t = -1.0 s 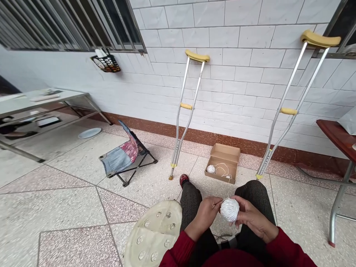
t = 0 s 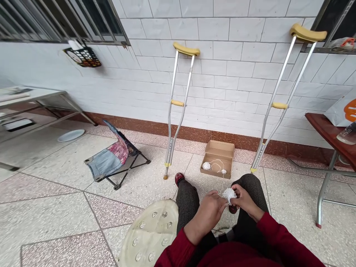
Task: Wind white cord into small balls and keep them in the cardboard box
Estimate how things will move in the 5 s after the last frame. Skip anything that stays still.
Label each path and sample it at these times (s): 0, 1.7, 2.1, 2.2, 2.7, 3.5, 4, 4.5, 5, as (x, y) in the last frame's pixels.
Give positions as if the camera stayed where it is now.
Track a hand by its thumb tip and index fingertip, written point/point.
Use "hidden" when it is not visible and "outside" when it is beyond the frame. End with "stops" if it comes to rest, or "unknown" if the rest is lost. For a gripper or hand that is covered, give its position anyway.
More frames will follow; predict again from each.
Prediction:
white cord ball: (229, 196) (230, 191) (223, 211) (224, 216) (229, 200) (225, 214) (239, 183) (235, 197) (224, 216)
loose white cord: (224, 200) (223, 204) (220, 198) (220, 199) (221, 205) (222, 206) (233, 208) (225, 207) (219, 204)
left hand: (229, 204)/(228, 211) (225, 208)/(223, 221) (220, 201)/(216, 212) (220, 198)/(217, 209) (222, 207)/(218, 220) (222, 204)/(218, 215) (231, 220)/(226, 233) (226, 209)/(225, 222) (220, 201)/(216, 213)
right hand: (231, 200)/(231, 190) (233, 194)/(231, 186) (227, 218)/(223, 202) (228, 224)/(222, 207) (229, 206)/(228, 193) (230, 219)/(225, 205) (238, 189)/(240, 182) (238, 200)/(233, 190) (228, 225)/(224, 208)

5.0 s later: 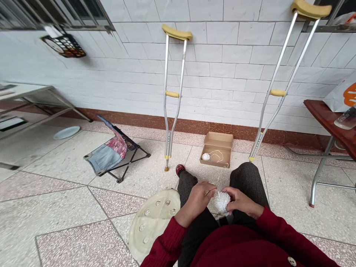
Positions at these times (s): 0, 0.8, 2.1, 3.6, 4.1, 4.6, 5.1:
white cord ball: (222, 202) (222, 200) (221, 203) (234, 173) (230, 189) (221, 206) (226, 190)
loose white cord: (217, 191) (218, 188) (218, 189) (227, 197) (218, 190) (217, 191) (219, 197)
left hand: (218, 189)/(214, 199) (218, 186)/(215, 196) (219, 189)/(215, 198) (225, 206)/(218, 220) (221, 191)/(219, 203) (216, 189)/(212, 200) (222, 199)/(217, 210)
right hand: (226, 209)/(222, 195) (227, 208)/(222, 193) (225, 209)/(221, 196) (233, 178)/(233, 169) (231, 193)/(226, 180) (226, 213)/(219, 196) (226, 198)/(226, 185)

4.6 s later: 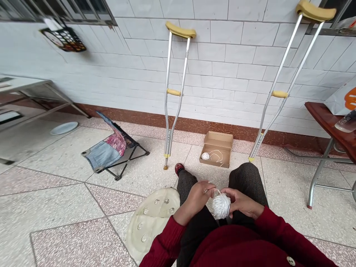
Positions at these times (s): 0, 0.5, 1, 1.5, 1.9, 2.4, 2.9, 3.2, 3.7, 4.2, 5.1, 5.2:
white cord ball: (221, 205) (226, 190) (234, 168) (228, 196) (229, 182) (235, 180) (221, 209) (232, 184) (223, 205) (229, 189) (225, 201) (226, 204)
loose white cord: (217, 191) (219, 197) (228, 193) (218, 185) (222, 194) (224, 191) (219, 193) (225, 196) (221, 190) (223, 200) (220, 193) (220, 189)
left hand: (217, 189)/(212, 199) (222, 199)/(217, 209) (226, 203)/(222, 216) (220, 186)/(219, 196) (222, 196)/(218, 208) (226, 193)/(224, 206) (219, 189)/(217, 199) (225, 197)/(224, 209) (221, 189)/(220, 198) (224, 202)/(219, 214) (220, 193)/(217, 205) (220, 189)/(217, 201)
right hand: (227, 213)/(220, 196) (227, 198)/(227, 185) (234, 175)/(235, 167) (233, 203)/(226, 187) (228, 190)/(230, 179) (239, 182)/(233, 174) (229, 216)/(223, 198) (237, 190)/(233, 177) (230, 217)/(225, 199) (230, 197)/(230, 183) (231, 207)/(230, 193) (231, 215)/(227, 199)

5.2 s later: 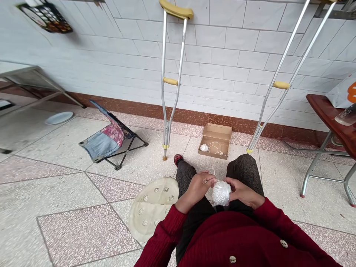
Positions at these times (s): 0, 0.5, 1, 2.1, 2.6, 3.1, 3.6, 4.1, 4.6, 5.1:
white cord ball: (221, 193) (232, 166) (229, 181) (229, 170) (228, 172) (221, 189) (232, 161) (225, 187) (231, 168) (226, 172)
loose white cord: (216, 179) (223, 188) (217, 181) (223, 190) (219, 183) (216, 179) (224, 183) (216, 176) (221, 182) (217, 179)
left hand: (217, 179)/(213, 190) (221, 196)/(216, 208) (219, 182)/(217, 193) (223, 194)/(220, 206) (221, 185)/(220, 196) (216, 177)/(213, 187) (223, 191)/(222, 201) (217, 176)/(216, 184) (220, 185)/(219, 196) (217, 179)/(216, 191)
right hand: (226, 203)/(223, 188) (231, 174)/(231, 162) (234, 185)/(228, 173) (228, 176)/(230, 167) (234, 176)/(227, 168) (225, 193)/(222, 181) (232, 164)/(233, 159) (231, 192)/(222, 181) (230, 174)/(233, 164) (226, 175)/(228, 170)

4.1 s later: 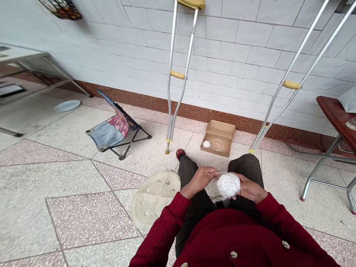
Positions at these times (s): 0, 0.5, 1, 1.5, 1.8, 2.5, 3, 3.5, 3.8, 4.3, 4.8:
white cord ball: (228, 185) (234, 166) (228, 171) (227, 150) (219, 141) stops
loose white cord: (219, 174) (224, 180) (220, 177) (219, 167) (217, 152) (215, 162) (225, 166) (225, 175) (225, 173) (226, 171) (223, 166)
left hand: (220, 173)/(219, 181) (222, 183)/(221, 193) (221, 177)/(218, 188) (217, 172)/(218, 179) (218, 155)/(218, 159) (218, 156)/(219, 160) (229, 160)/(229, 162) (222, 164)/(223, 169) (220, 172)/(222, 167) (221, 167)/(224, 170) (213, 156)/(214, 159)
right hand: (233, 191)/(225, 179) (233, 172)/(236, 163) (229, 174)/(231, 168) (228, 148)/(229, 149) (228, 140)/(229, 141) (223, 166)/(224, 165) (223, 170)/(222, 169) (228, 180)/(226, 184) (227, 176)/(225, 180) (228, 174)/(226, 177) (232, 174)/(229, 177)

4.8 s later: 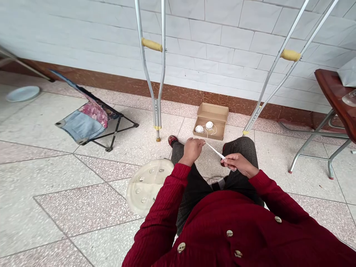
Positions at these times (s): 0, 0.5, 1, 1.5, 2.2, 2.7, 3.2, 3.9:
loose white cord: (215, 151) (215, 152) (223, 152) (221, 151) (223, 151) (223, 151) (224, 154) (221, 158)
left hand: (204, 142)/(205, 145) (199, 141)/(200, 145) (207, 154)/(208, 158) (220, 151)/(222, 139) (223, 154)/(224, 161) (220, 158)/(220, 163) (222, 154)/(220, 162) (216, 148)/(216, 155)
right hand: (224, 160)/(221, 162) (224, 162)/(219, 162) (224, 153)/(219, 149) (221, 152)/(216, 149) (223, 152)/(218, 146) (226, 150)/(221, 147) (228, 157)/(220, 152) (226, 174)/(218, 157)

